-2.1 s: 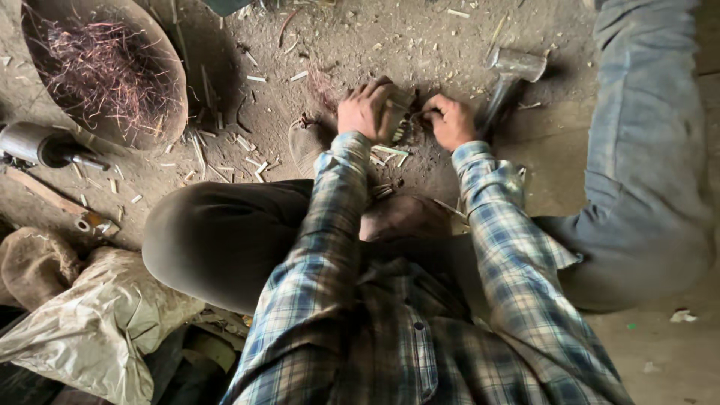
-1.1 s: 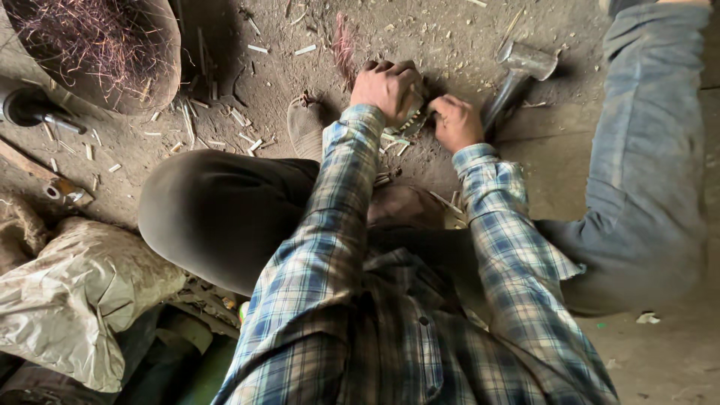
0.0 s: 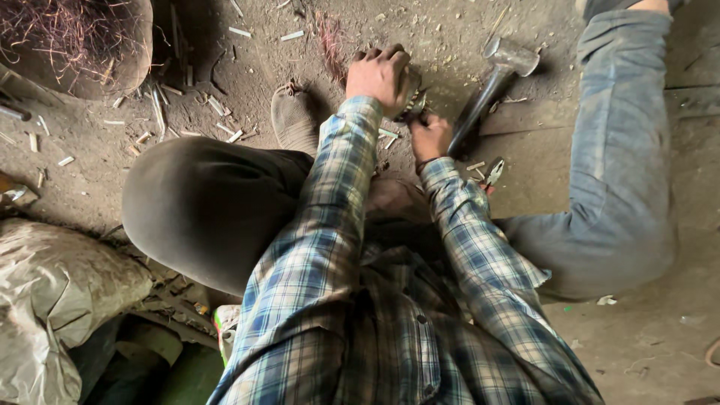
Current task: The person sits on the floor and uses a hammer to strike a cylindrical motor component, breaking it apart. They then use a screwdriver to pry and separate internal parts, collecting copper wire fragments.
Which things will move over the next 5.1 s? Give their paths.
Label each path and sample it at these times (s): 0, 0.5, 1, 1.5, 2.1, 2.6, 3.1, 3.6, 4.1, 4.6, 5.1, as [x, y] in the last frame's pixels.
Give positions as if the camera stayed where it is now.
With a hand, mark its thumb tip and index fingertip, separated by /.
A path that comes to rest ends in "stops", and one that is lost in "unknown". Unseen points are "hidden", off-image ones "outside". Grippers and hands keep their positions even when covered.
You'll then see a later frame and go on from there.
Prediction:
cylindrical motor stator with copper wires: [397, 88] [400, 88] [393, 89] [400, 92] [402, 99] [403, 97] [402, 92] [410, 94] [384, 66] [380, 69] [381, 71]
steel hammer with dark handle: [496, 79] [496, 79] [495, 87] [503, 75] [484, 150] [459, 83] [483, 84] [488, 154] [500, 115] [519, 127] [519, 127]
slotted metal lamination ring: hidden hidden hidden hidden hidden hidden hidden hidden [424, 76] [414, 90] [410, 98]
left hand: [407, 72]/[404, 60] [409, 72]/[403, 64] [409, 72]/[394, 64] [409, 71]/[396, 59] [407, 66]/[399, 54] [403, 66]/[390, 36] [407, 73]/[397, 48] [406, 65]/[398, 44] [354, 41]/[354, 32] [387, 38]/[384, 24] [382, 34]/[385, 23]
right hand: [413, 116]/[422, 117] [417, 118]/[429, 119] [473, 115]/[503, 95] [494, 102]/[504, 86] [496, 163]/[490, 130] [479, 115]/[476, 84] [506, 116]/[516, 78] [498, 165]/[495, 141] [495, 98]/[513, 69] [427, 88]/[411, 67] [422, 89]/[415, 85]

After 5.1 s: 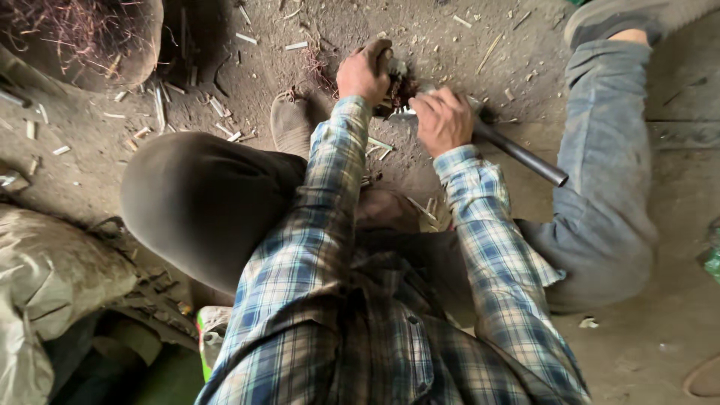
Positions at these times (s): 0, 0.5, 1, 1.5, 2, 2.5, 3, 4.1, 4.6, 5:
cylindrical motor stator with copper wires: [382, 84] [381, 84] [383, 87] [381, 82] [381, 84] [383, 83] [385, 87] [362, 92] stops
slotted metal lamination ring: [408, 111] [413, 117] [425, 114] [432, 94] [439, 84] [429, 110] [479, 113] hidden hidden hidden
left hand: [385, 50]/[389, 40] [384, 52]/[386, 42] [384, 54]/[386, 43] [382, 50]/[379, 31] [385, 55]/[383, 41] [382, 54]/[380, 45] [385, 57]/[383, 45] outside [347, 176]/[341, 136] [364, 82]/[329, 40]
right hand: [420, 103]/[413, 99] [428, 110]/[424, 107] [457, 99]/[441, 92] [417, 109]/[426, 98] [443, 114]/[480, 61] [418, 130]/[438, 117] [458, 125]/[479, 108] [569, 4]/outside [664, 192]/[683, 179] [664, 243]/[688, 217]

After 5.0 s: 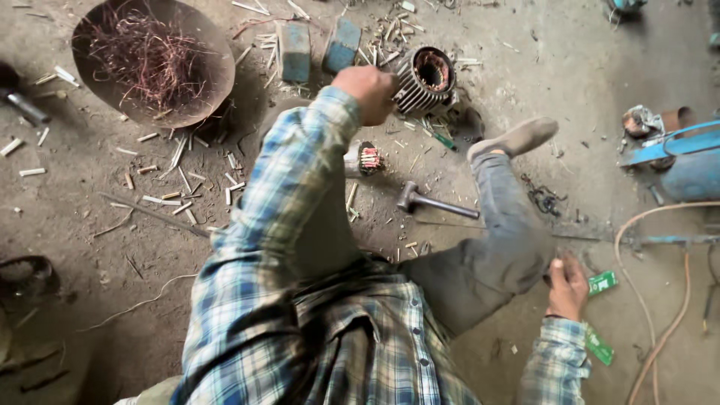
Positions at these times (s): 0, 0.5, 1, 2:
cylindrical motor stator with copper wires: [358, 160] [358, 160] [358, 160] [386, 206]
left hand: [390, 106]/[378, 97] [401, 134]/[397, 121] [397, 157]/[399, 139] [387, 225]/[385, 184]
right hand: [551, 261]/[560, 249] [553, 264]/[574, 250] [513, 224]/[530, 205] [417, 291]/[403, 262]

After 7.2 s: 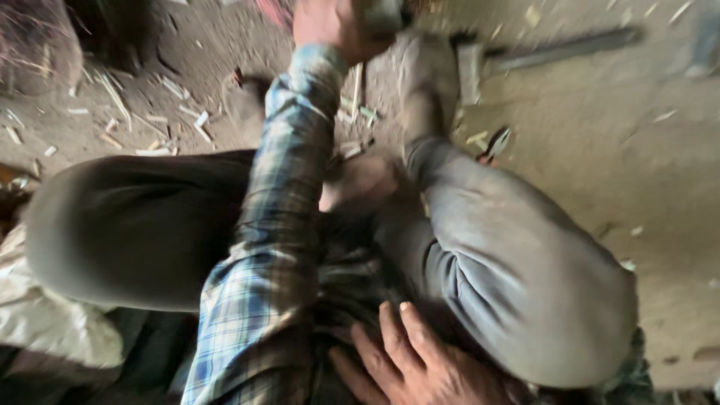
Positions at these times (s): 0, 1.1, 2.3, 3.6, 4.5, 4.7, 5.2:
cylindrical motor stator with copper wires: hidden [392, 52] [392, 52] [392, 52] [375, 78] [394, 88] [410, 79]
steel hammer with dark handle: [523, 58] [523, 58] [523, 58] [523, 58] [523, 58] [544, 129] [563, 113]
right hand: [379, 386]/[343, 346] [525, 392]/[508, 388] [371, 254]/[322, 186] [497, 132]/[486, 109] [572, 118]/[561, 86] [549, 140]/[542, 111] [565, 136]/[575, 132]

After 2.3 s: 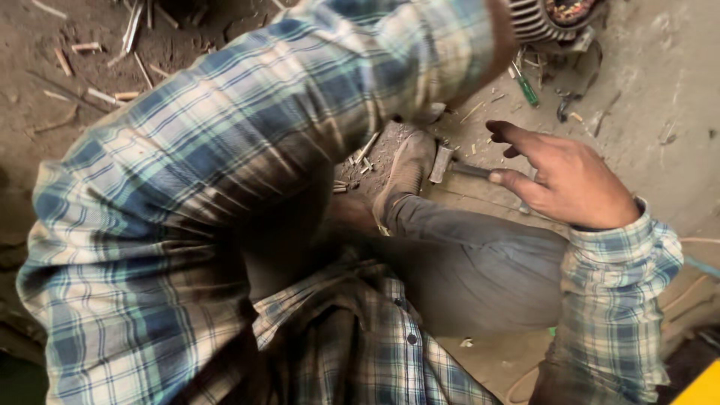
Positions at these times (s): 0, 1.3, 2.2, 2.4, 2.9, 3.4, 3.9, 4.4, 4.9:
cylindrical motor stator with copper wires: [428, 114] [428, 114] [399, 120] [406, 134] [415, 136] [425, 137] [433, 137] [434, 143] [438, 141]
steel hammer with dark handle: [461, 169] [461, 169] [461, 169] [450, 214] [469, 206] [476, 167] [641, 190] [565, 155] [486, 166]
left hand: [379, 105]/[368, 64] [430, 122]/[453, 85] [391, 151]/[398, 86] [396, 152]/[407, 98] [402, 149]/[413, 102] [411, 145]/[422, 107] [418, 147]/[426, 107] [418, 138]/[432, 110] [418, 142]/[432, 111]
right hand: [495, 178]/[493, 126] [518, 167]/[514, 156] [485, 205]/[486, 186] [448, 223]/[450, 204] [465, 221]/[467, 222] [487, 186]/[493, 172] [636, 220]/[628, 196] [554, 169]/[561, 173] [488, 179]/[502, 168]

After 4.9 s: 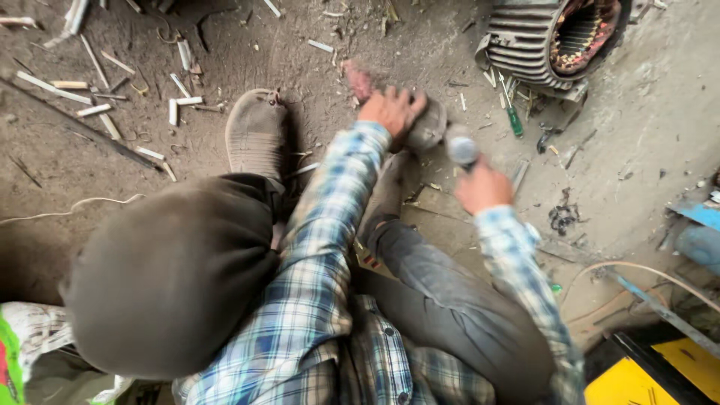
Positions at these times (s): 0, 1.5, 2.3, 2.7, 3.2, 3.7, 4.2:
cylindrical motor stator with copper wires: [420, 121] [431, 128] [427, 128] [427, 130] [433, 142] [407, 132] [396, 123]
steel hammer with dark handle: [467, 160] [485, 174] [465, 159] [561, 189] [475, 169] [469, 183] [443, 187]
left hand: [399, 121]/[418, 89] [417, 130]/[439, 103] [404, 137]/[424, 103] [401, 148]/[423, 97] [404, 151]/[425, 101] [383, 152]/[402, 94] [385, 154]/[400, 87]
right hand: [466, 172]/[480, 161] [465, 181]/[477, 170] [469, 181]/[481, 175] [535, 199]/[540, 197] [465, 181]/[481, 177] [459, 197]/[472, 192] [455, 170]/[471, 161]

